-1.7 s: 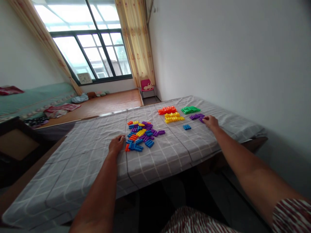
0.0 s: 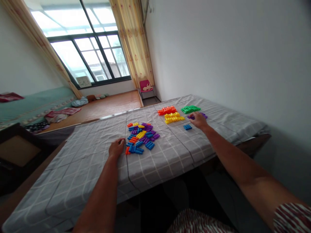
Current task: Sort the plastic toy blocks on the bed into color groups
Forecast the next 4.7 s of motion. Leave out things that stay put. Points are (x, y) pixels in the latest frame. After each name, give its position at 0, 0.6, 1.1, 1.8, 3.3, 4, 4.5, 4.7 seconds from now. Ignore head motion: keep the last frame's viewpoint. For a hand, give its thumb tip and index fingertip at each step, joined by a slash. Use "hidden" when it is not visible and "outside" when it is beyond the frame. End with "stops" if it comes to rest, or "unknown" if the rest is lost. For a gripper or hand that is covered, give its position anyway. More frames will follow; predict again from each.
purple toy block: hidden hidden (155, 130) (199, 117) hidden hidden hidden hidden
purple toy block: hidden hidden hidden hidden (146, 140) (201, 110) hidden hidden
right hand: (190, 120)/(189, 118) (182, 120)/(181, 119) (154, 134)/(152, 131) (196, 119)/(197, 118) (148, 141)/(145, 141) (202, 110)/(204, 110) (207, 114)/(208, 115) (212, 112)/(211, 113)

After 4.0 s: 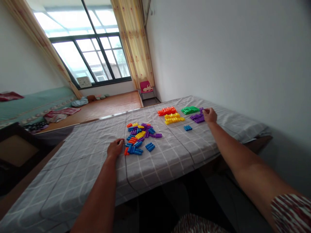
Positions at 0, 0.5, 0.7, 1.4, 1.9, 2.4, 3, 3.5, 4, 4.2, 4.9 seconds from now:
purple toy block: hidden hidden (146, 127) (146, 127) (145, 125) (164, 123) (167, 134) (197, 114) (202, 117) hidden hidden
right hand: (203, 111)/(204, 110) (207, 115)/(208, 115) (213, 113)/(212, 114) (152, 129)/(149, 126) (146, 128)/(144, 125) (165, 122)/(164, 120) (170, 137)/(166, 132) (192, 115)/(196, 115) (199, 118)/(204, 116) (194, 117)/(197, 113) (161, 133)/(160, 130)

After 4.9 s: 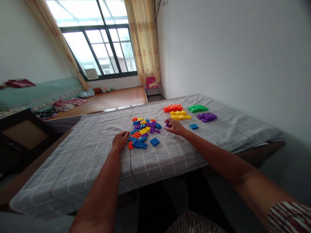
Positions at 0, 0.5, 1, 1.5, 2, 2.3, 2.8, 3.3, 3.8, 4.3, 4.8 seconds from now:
purple toy block: (167, 127) (187, 117) (205, 117) hidden hidden hidden hidden hidden hidden hidden hidden
purple toy block: hidden hidden hidden hidden (156, 125) (157, 126) (199, 108) hidden hidden hidden hidden
purple toy block: hidden hidden hidden hidden hidden hidden (151, 132) (151, 132) (151, 132) (155, 126) (206, 107)
right hand: (166, 129)/(165, 125) (187, 120)/(188, 118) (202, 118)/(204, 116) (155, 131)/(151, 128) (156, 131)/(155, 128) (157, 129)/(156, 125) (197, 111)/(197, 109) (199, 111)/(200, 111) (156, 132)/(152, 132) (157, 129)/(153, 126) (204, 110)/(205, 108)

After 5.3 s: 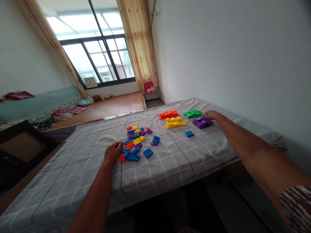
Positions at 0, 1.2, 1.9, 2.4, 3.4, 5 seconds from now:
purple toy block: (143, 133) (147, 131) (215, 120) (215, 122) (215, 122) hidden
right hand: (201, 114)/(204, 115) (149, 131)/(149, 129) (216, 117)/(215, 117) unknown

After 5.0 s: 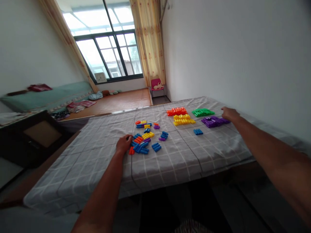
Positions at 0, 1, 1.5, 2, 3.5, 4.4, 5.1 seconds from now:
purple toy block: hidden (138, 136) (138, 134) (167, 117) hidden hidden hidden
small purple toy block: (157, 127) (157, 127) (157, 127) (157, 127) (157, 127) (161, 129) (206, 108)

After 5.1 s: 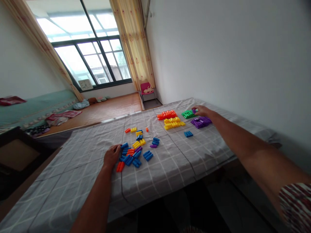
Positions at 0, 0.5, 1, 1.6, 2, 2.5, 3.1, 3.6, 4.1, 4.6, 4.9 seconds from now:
small purple toy block: (154, 146) (154, 146) (154, 146) (153, 145) (181, 131) (209, 117) hidden hidden hidden hidden hidden
purple toy block: (138, 150) (138, 150) (138, 150) (138, 150) (138, 150) (138, 150) (138, 150) (142, 149) (142, 138) (148, 133) (175, 120)

